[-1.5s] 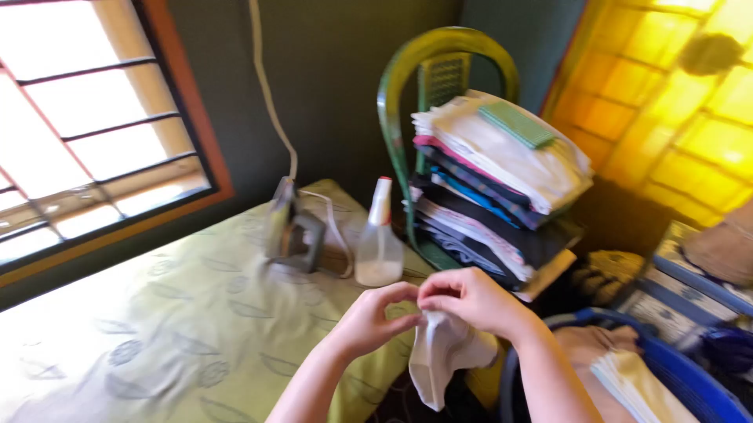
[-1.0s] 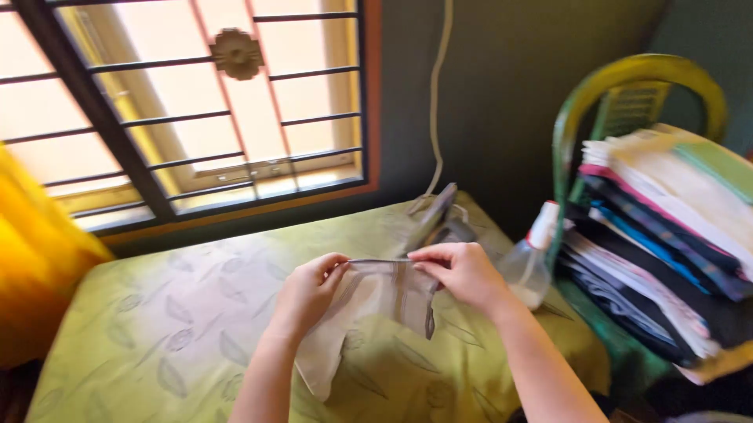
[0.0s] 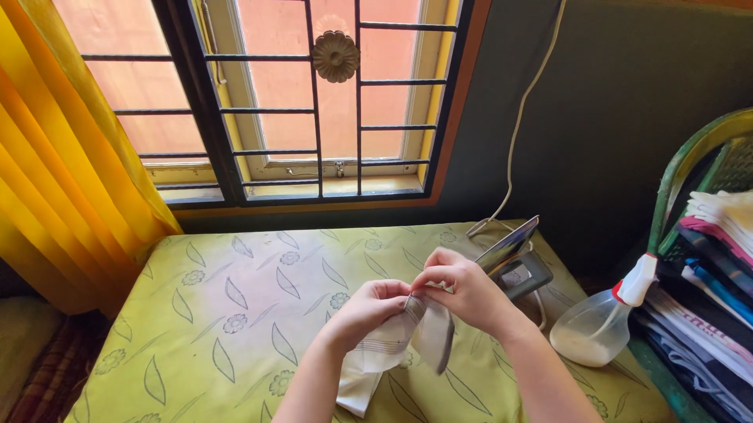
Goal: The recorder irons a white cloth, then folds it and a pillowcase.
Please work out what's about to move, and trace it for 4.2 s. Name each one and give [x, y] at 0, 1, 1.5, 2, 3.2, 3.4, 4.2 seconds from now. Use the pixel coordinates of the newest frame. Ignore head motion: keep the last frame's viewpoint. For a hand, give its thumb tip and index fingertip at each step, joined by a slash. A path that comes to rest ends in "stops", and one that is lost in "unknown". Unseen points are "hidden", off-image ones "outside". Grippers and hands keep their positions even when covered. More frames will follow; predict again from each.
white cloth with yellow stripes: [394, 341] [425, 338] [326, 297] [343, 326] [328, 312] stops
clear spray bottle with white and red nozzle: [600, 323] [600, 323] [600, 323] [600, 323] [600, 323] [600, 323] [581, 312]
left hand: [409, 300]/[419, 300] [324, 338]/[321, 339] [199, 238]/[210, 234] [267, 281]/[249, 267] [273, 333]/[249, 306] [276, 339]/[246, 312] [265, 339]/[239, 317]
right hand: [421, 294]/[417, 287] [503, 223]/[495, 228] [470, 211]/[460, 214] [399, 262]/[399, 248] [403, 333]/[426, 299] [412, 346]/[433, 313] [588, 283]/[645, 270]

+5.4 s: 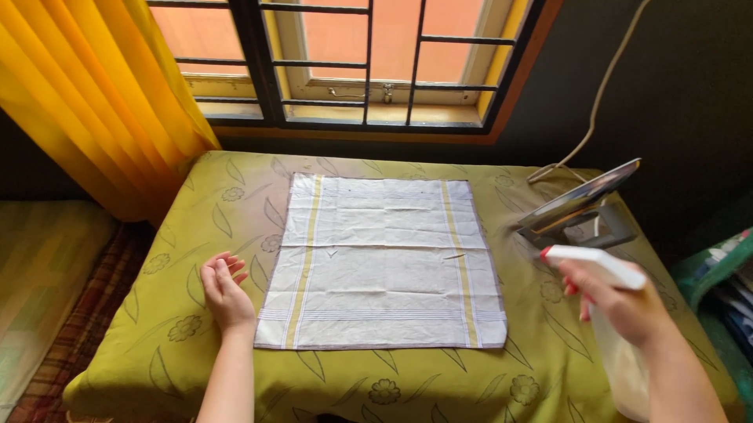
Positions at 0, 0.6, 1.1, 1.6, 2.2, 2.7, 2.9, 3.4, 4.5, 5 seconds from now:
clear spray bottle with white and red nozzle: [618, 335] [613, 375] [595, 342] [662, 324] [674, 317] stops
grey electric iron: [576, 214] [576, 214] [576, 214] [576, 214] [576, 214] [544, 229] [482, 271] [417, 307] [438, 301] [395, 312]
left hand: [218, 262]/[229, 256] [215, 262]/[227, 255] [221, 253]/[230, 248] [225, 254]/[233, 251] [234, 252]/[239, 250] [252, 248]/[253, 244] [276, 261]/[271, 246] [288, 268]/[278, 247] [361, 302]/[364, 291] [253, 273]/[237, 253]
right hand: [565, 271]/[556, 266] [544, 329]/[537, 321] [547, 292]/[533, 288] [658, 257]/[658, 241] [646, 265]/[702, 262] [544, 199]/[567, 204] [448, 259]/[475, 260] [384, 311]/[411, 299] [402, 303]/[429, 292] [353, 314]/[381, 303]

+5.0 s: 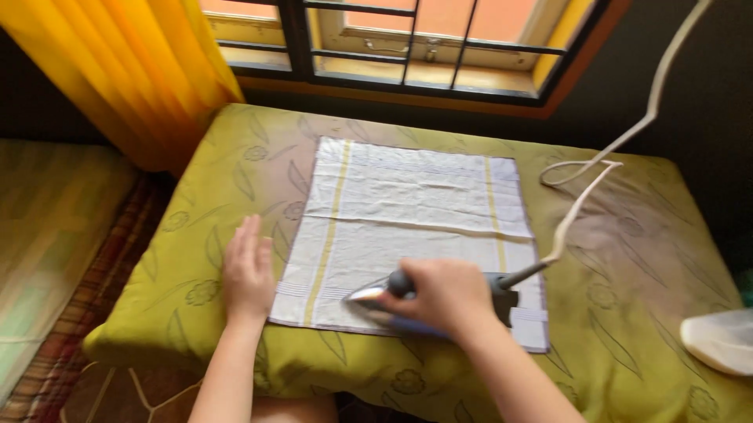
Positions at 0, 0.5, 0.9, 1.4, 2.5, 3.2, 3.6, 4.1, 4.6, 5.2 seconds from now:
grey electric iron: [429, 303] [328, 305] [456, 314] [481, 268] [540, 254] [352, 244] [362, 180] [365, 155] [465, 174] [393, 257]
left hand: [272, 243]/[256, 219] [161, 272]/[166, 259] [259, 244]/[247, 232] [315, 230]/[303, 206] [311, 234]/[297, 208] [242, 230]/[232, 217] [293, 251]/[298, 236] [291, 250]/[298, 232] stops
right hand: [380, 298]/[411, 288] [282, 306]/[308, 287] [421, 310]/[454, 295] [440, 256]/[464, 259] [502, 221]/[529, 236] [310, 242]/[341, 228] [324, 171]/[353, 161] [326, 139]/[355, 133] [438, 144]/[470, 145] [355, 240]/[392, 241]

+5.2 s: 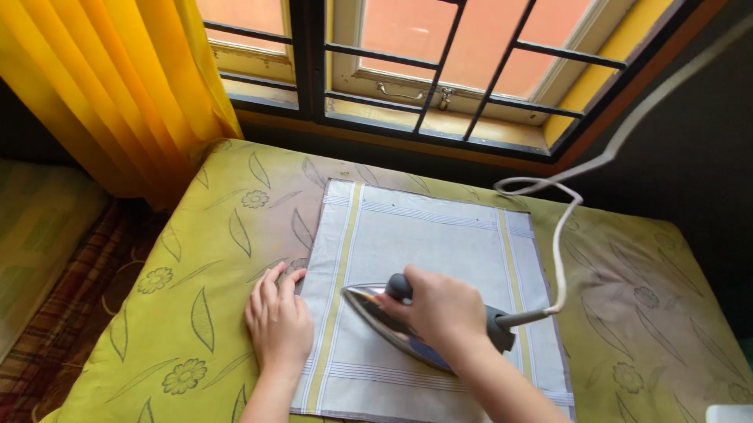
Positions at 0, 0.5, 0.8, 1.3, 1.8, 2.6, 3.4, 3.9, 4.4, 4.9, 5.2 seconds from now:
grey electric iron: [421, 320] [512, 269] [536, 232] [489, 356] [485, 388] [391, 379] [368, 208] [388, 200] [516, 241] [374, 321] [498, 304]
left hand: [295, 297]/[300, 275] [293, 299]/[298, 276] [295, 296]/[300, 275] [299, 289]/[299, 270] [310, 287]/[302, 267] [174, 304]/[180, 286] [289, 306]/[286, 281] [286, 294]/[290, 283] [290, 295]/[290, 284] [267, 290]/[260, 269] [287, 295]/[273, 272]
right hand: [377, 297]/[415, 297] [470, 240]/[494, 239] [509, 197]/[538, 201] [443, 336]/[479, 334] [441, 389]/[474, 374] [339, 380]/[378, 361] [329, 187]/[362, 181] [350, 176]/[383, 174] [493, 203]/[522, 209] [324, 302]/[358, 292] [460, 266]/[485, 273]

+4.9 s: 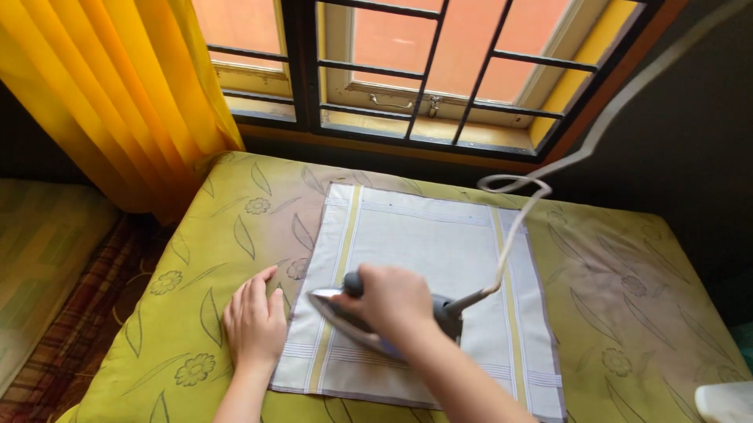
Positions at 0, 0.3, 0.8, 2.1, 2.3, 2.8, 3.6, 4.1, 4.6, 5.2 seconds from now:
grey electric iron: [382, 317] [503, 300] [425, 352] [356, 281] [360, 230] [434, 225] [432, 319] [638, 261] [655, 279] [676, 278]
left hand: [278, 291]/[271, 271] [297, 295]/[283, 273] [299, 293]/[283, 268] [253, 292]/[238, 274] [305, 305]/[294, 266] [301, 303]/[308, 282] [294, 296]/[286, 266] [294, 295]/[287, 269] [282, 296]/[284, 293] [348, 385]/[369, 373]
right hand: [334, 299]/[366, 290] [464, 263]/[488, 270] [369, 345]/[401, 341] [311, 275]/[343, 262] [323, 217]/[350, 210] [399, 196]/[428, 195] [379, 299]/[410, 298] [639, 233]/[658, 256] [694, 304]/[721, 305] [468, 394]/[457, 367]

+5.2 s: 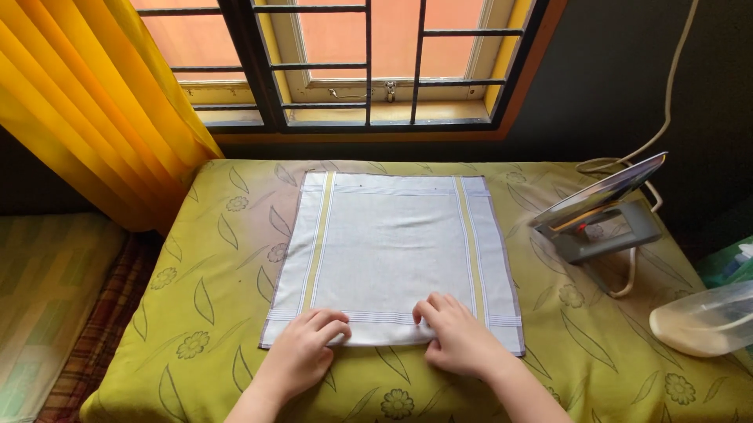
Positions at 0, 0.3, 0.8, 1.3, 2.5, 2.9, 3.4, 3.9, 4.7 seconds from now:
white cloth with yellow stripes: [394, 258] [391, 253] [386, 300] [389, 287] stops
left hand: [325, 351]/[342, 337] [282, 327]/[292, 314] [280, 294]/[283, 293] [288, 242]/[286, 241] [277, 272]/[266, 285] [285, 307]/[267, 298] [343, 313]/[322, 273] [275, 291]/[267, 283] [280, 245]/[278, 244]
right hand: [434, 347]/[422, 325] [481, 327]/[472, 315] [496, 288]/[494, 284] [487, 246]/[494, 247] [483, 258]/[498, 239] [463, 275]/[482, 248] [514, 256]/[551, 236] [608, 234]/[655, 234] [487, 243]/[487, 240]

